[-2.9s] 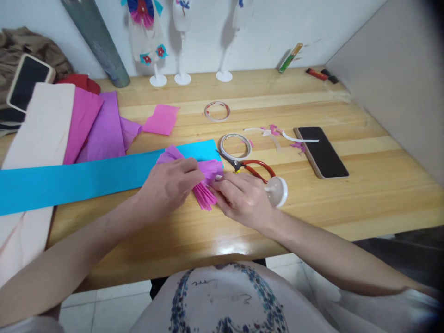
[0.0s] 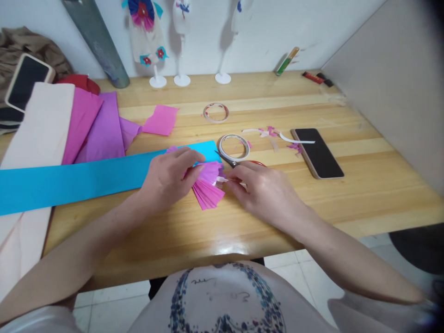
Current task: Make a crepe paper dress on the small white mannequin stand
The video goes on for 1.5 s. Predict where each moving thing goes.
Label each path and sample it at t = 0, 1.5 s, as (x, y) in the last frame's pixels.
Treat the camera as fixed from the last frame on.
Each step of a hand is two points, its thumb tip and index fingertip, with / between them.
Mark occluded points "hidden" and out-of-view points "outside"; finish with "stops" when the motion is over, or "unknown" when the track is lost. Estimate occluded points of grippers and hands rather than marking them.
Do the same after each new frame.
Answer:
small white mannequin stand with pink and purple crepe paper dress: (205, 176) (193, 117)
left hand: (200, 165)/(201, 168) (141, 112)/(144, 100)
right hand: (227, 179)/(229, 182) (196, 159)/(209, 167)

